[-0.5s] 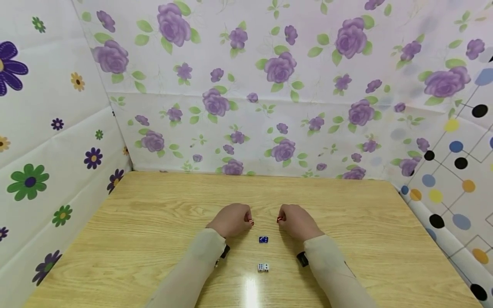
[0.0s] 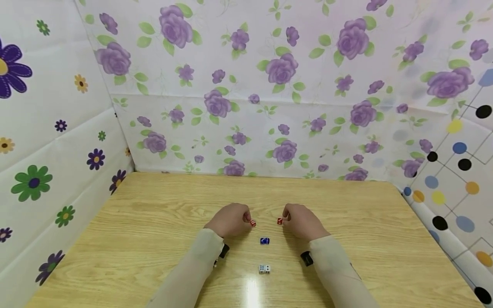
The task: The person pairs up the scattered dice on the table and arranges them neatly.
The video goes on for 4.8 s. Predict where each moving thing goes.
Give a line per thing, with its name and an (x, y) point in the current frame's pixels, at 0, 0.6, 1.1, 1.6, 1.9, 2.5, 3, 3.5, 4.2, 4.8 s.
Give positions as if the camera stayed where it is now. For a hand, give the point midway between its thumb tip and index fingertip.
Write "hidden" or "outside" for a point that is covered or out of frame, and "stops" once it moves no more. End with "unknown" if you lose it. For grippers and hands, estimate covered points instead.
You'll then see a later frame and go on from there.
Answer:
red die: (253, 223) (254, 223) (260, 223) (260, 223) (260, 222) (263, 222) stops
red die: (280, 222) (279, 222) (274, 222) (275, 222) (274, 222) (272, 222) stops
left hand: (246, 223) (250, 223) (255, 222) (255, 223) (255, 222) (259, 222) stops
right hand: (279, 218) (277, 220) (272, 221) (275, 220) (273, 220) (271, 221) stops

